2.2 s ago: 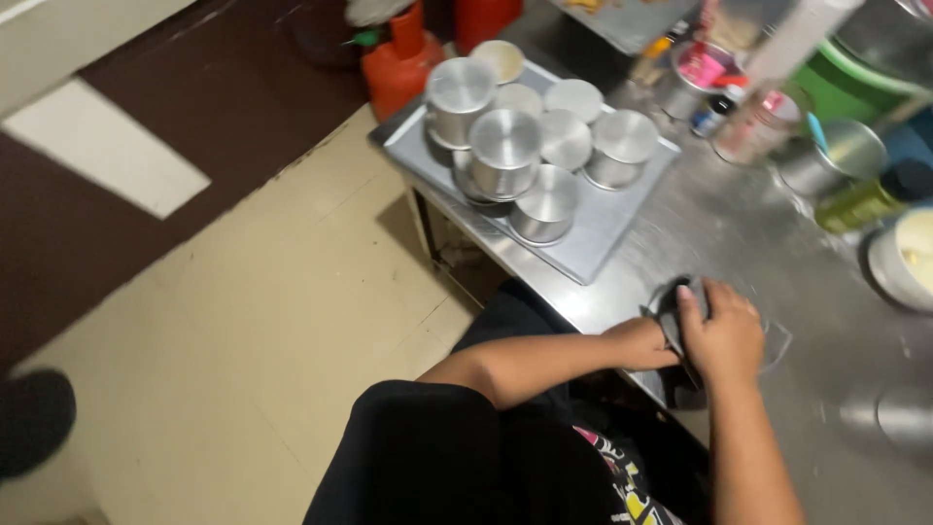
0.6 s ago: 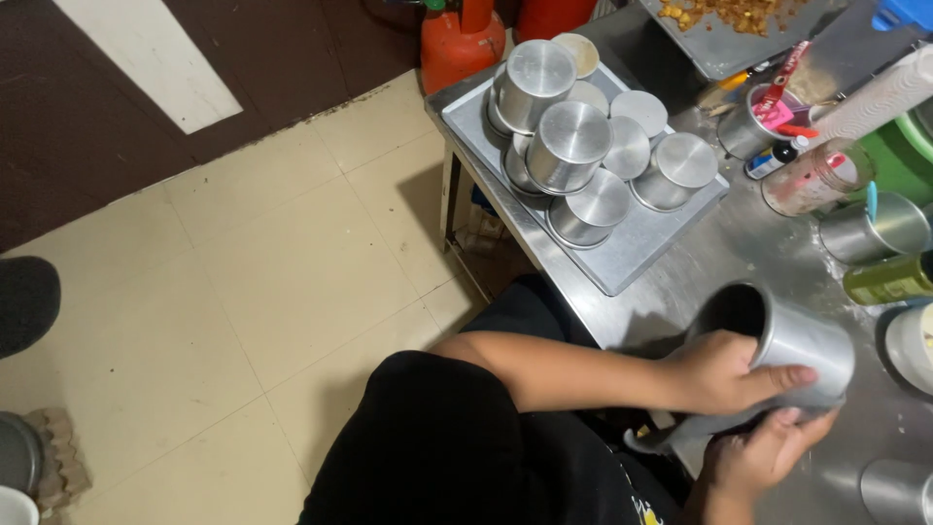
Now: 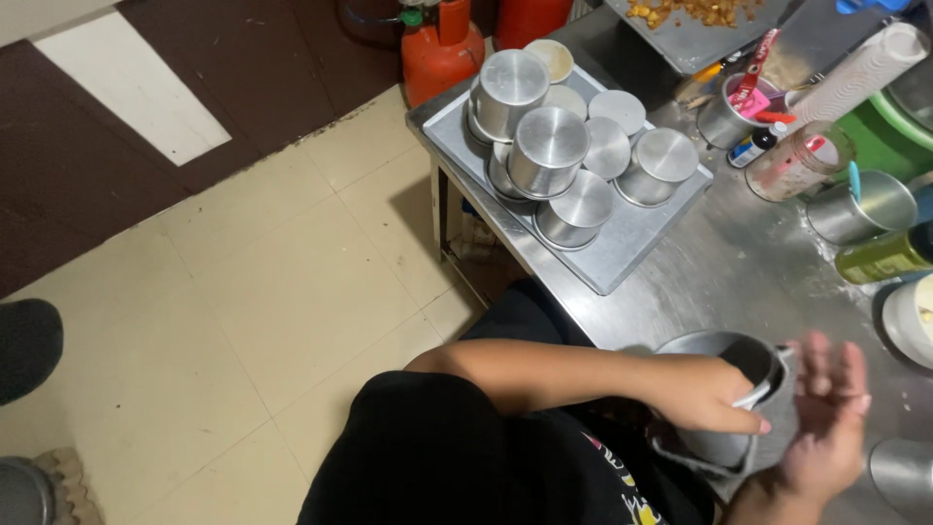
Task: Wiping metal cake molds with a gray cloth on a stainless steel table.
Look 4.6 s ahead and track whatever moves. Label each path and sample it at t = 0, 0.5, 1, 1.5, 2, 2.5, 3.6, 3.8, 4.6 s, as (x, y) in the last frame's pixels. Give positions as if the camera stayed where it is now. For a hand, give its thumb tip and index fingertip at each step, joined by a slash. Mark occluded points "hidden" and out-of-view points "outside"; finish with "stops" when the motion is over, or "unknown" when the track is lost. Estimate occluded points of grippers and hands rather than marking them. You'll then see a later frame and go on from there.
round aluminum cake mold: (717, 394) (787, 368) (806, 404) (808, 373) (776, 489) (739, 480) (783, 437) (732, 418) (732, 443)
gray cloth: (765, 430) (814, 362) (811, 417) (798, 420) (790, 485) outside (719, 475) (711, 454) (715, 478)
left hand: (763, 433)/(720, 423) (791, 398)/(795, 382) (782, 435)/(802, 424) (798, 396)/(818, 392) outside (776, 396)/(783, 418) (780, 456)/(838, 390) (758, 379)/(781, 357) (709, 476)/(767, 400)
right hand: (852, 397)/(826, 346) (806, 444)/(854, 409) (838, 479)/(887, 422) (772, 447)/(860, 431) (829, 473)/(791, 409) outside/(783, 497) (724, 467)/(743, 436) (661, 444)/(668, 421) (715, 485)/(715, 431)

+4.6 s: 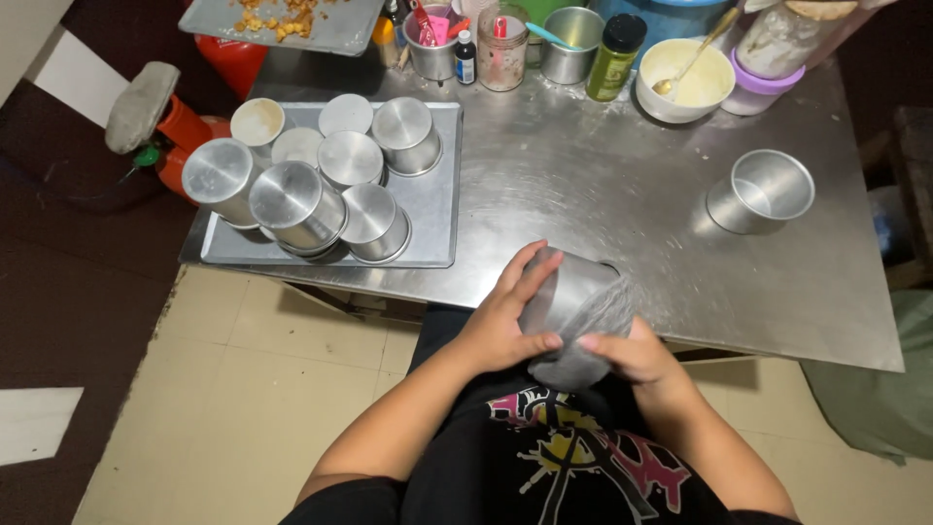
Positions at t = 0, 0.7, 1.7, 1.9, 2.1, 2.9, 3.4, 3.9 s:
round aluminum cake mold: (571, 302) (566, 360) (566, 309) (580, 317) (554, 256) (544, 262) (587, 339) (549, 274)
gray cloth: (590, 332) (610, 356) (570, 316) (610, 373) (569, 342) (560, 286) (584, 335) (564, 283)
left hand: (562, 346)/(557, 256) (548, 324)/(557, 270) (567, 303)/(577, 304) (557, 322)/(573, 310) (532, 262)/(554, 250) (520, 271)/(547, 249) (559, 380)/(588, 320) (537, 319)/(555, 266)
right hand: (589, 340)/(571, 297) (618, 333)/(607, 320) (571, 302)/(562, 261) (650, 298)/(605, 259) (577, 358)/(611, 282) (581, 353)/(601, 275) (626, 335)/(603, 293) (573, 338)/(598, 294)

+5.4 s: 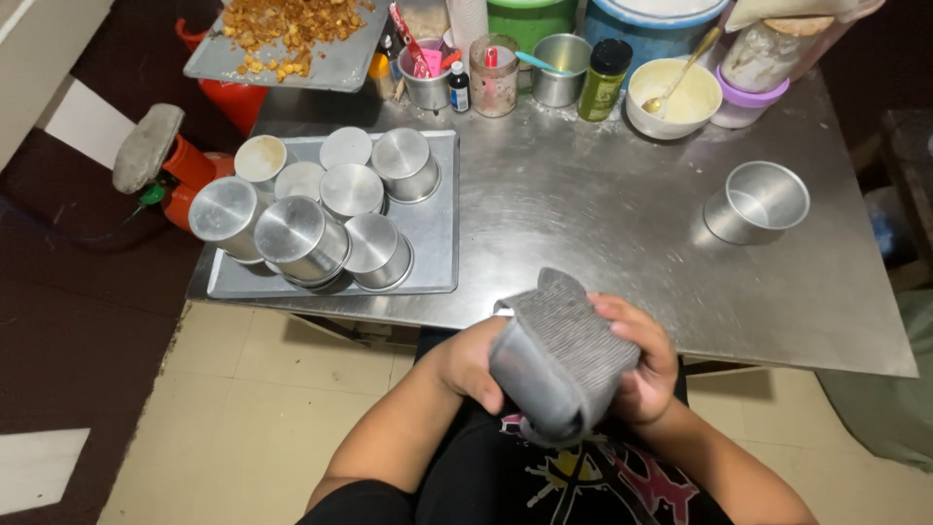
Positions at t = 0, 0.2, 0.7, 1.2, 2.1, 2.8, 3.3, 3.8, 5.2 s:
round aluminum cake mold: (554, 365) (535, 333) (572, 326) (543, 382) (549, 307) (534, 347) (554, 326) (547, 351) (540, 375)
gray cloth: (571, 338) (577, 314) (582, 286) (564, 332) (578, 317) (572, 360) (593, 353) (553, 336) (545, 365)
left hand: (496, 408)/(571, 337) (478, 351)/(543, 291) (564, 386)/(588, 326) (469, 422)/(566, 350) (571, 324)/(588, 313) (463, 283)/(558, 291) (502, 285)/(562, 285) (562, 311)/(587, 312) (565, 350)/(582, 343)
right hand: (626, 377)/(612, 324) (600, 386)/(621, 306) (563, 371)/(555, 327) (619, 399)/(596, 343) (570, 403)/(566, 299) (603, 385)/(588, 291) (633, 318)/(598, 261) (556, 390)/(548, 352) (532, 420)/(509, 372)

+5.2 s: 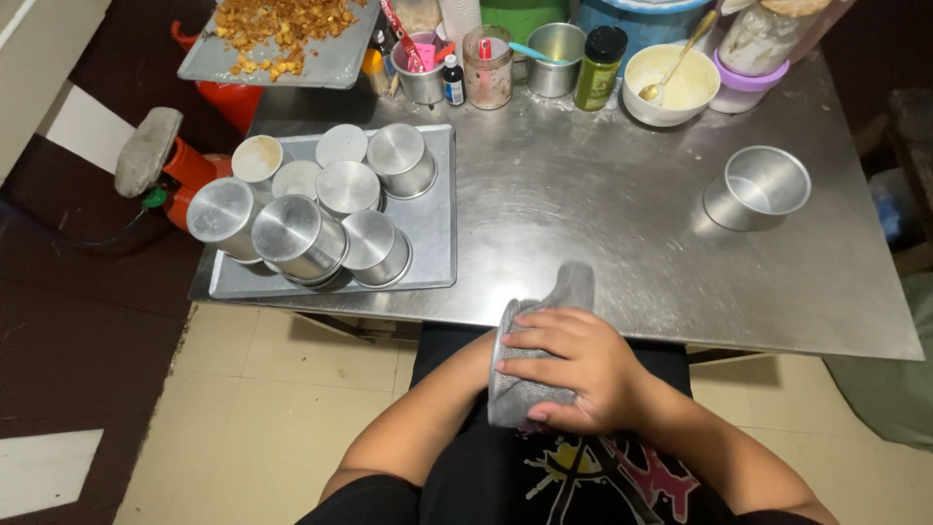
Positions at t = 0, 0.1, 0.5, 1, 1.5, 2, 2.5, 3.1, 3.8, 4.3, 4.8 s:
round aluminum cake mold: (539, 367) (544, 376) (513, 367) (509, 295) (537, 326) (494, 315) (536, 334) (575, 375) (541, 291) (562, 383) (559, 381)
gray cloth: (542, 357) (544, 376) (542, 379) (527, 339) (540, 360) (532, 338) (525, 334) (641, 333) (560, 333) (555, 405) (551, 403)
left hand: (565, 342)/(582, 334) (563, 356)/(578, 343) (563, 343)/(582, 333) (569, 320)/(593, 314) (571, 332)/(581, 321) (559, 343)/(574, 314) (568, 353)/(579, 313) (582, 344)/(596, 306) (591, 310)/(598, 280) (565, 377)/(597, 350) (556, 375)/(578, 362)
right hand: (530, 412)/(507, 365) (537, 406)/(509, 368) (547, 409)/(523, 362) (523, 358)/(541, 304) (546, 352)/(529, 330) (548, 386)/(551, 288) (538, 349)/(538, 315) (546, 300)/(544, 258) (564, 346)/(597, 277) (534, 383)/(505, 320) (531, 379)/(504, 325)

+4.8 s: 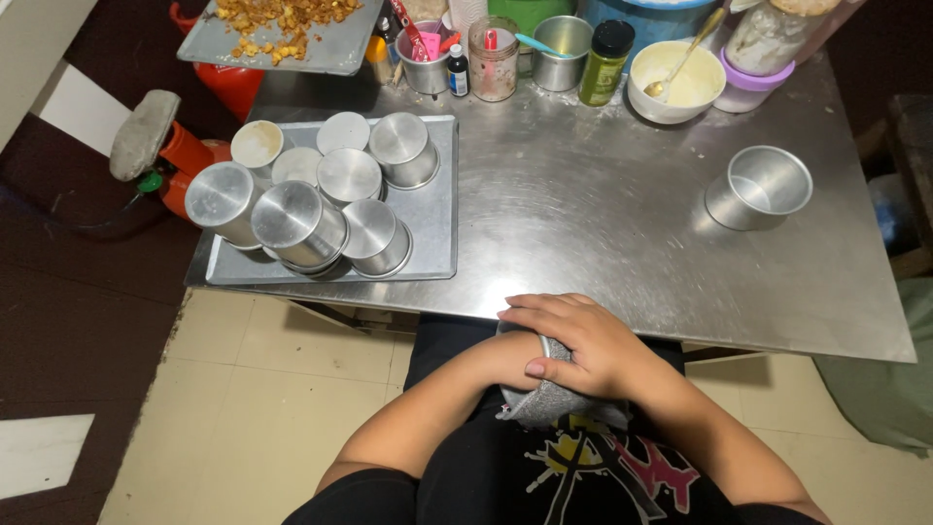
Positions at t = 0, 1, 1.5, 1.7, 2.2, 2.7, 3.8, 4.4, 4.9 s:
round aluminum cake mold: (558, 373) (550, 371) (512, 285) (518, 285) (527, 268) (564, 364) (535, 284) (544, 306) (546, 311)
gray cloth: (551, 394) (592, 368) (550, 322) (569, 298) (555, 305) (571, 332) (547, 304) (559, 319) (560, 317)
left hand: (555, 368)/(577, 355) (566, 364)/(580, 355) (526, 291)/(544, 264) (516, 294)/(539, 268) (519, 290)/(557, 277) (551, 421)/(571, 382) (552, 332)/(565, 284) (521, 337)/(557, 292) (539, 335)/(563, 295)
right hand: (532, 370)/(506, 315) (604, 315)/(590, 315) (557, 333)/(557, 264) (548, 341)/(581, 274) (540, 330)/(565, 271) (574, 348)/(554, 283) (548, 387)/(557, 304) (549, 374)/(579, 299) (551, 366)/(573, 289)

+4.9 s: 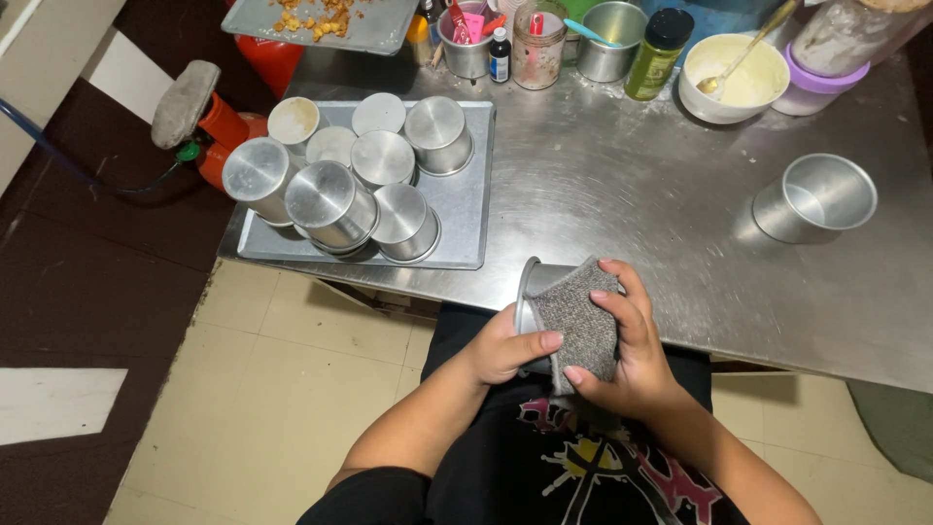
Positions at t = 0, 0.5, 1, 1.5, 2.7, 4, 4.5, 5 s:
round aluminum cake mold: (566, 314) (572, 316) (585, 366) (560, 278) (572, 321) (536, 263) (586, 359) (548, 330)
gray cloth: (580, 321) (586, 321) (596, 337) (581, 320) (571, 325) (559, 316) (586, 356) (600, 342)
left hand: (557, 338)/(585, 297) (567, 349)/(593, 305) (585, 409)/(611, 347) (539, 313)/(575, 272) (597, 368)/(619, 339) (486, 287)/(549, 250) (569, 409)/(603, 366) (446, 292)/(562, 274)
right hand: (567, 370)/(595, 294) (574, 362)/(602, 290) (604, 340)/(601, 317) (589, 352)/(614, 271) (602, 345)/(576, 306) (585, 383)/(593, 295) (613, 378)/(570, 307) (590, 402)/(604, 309)

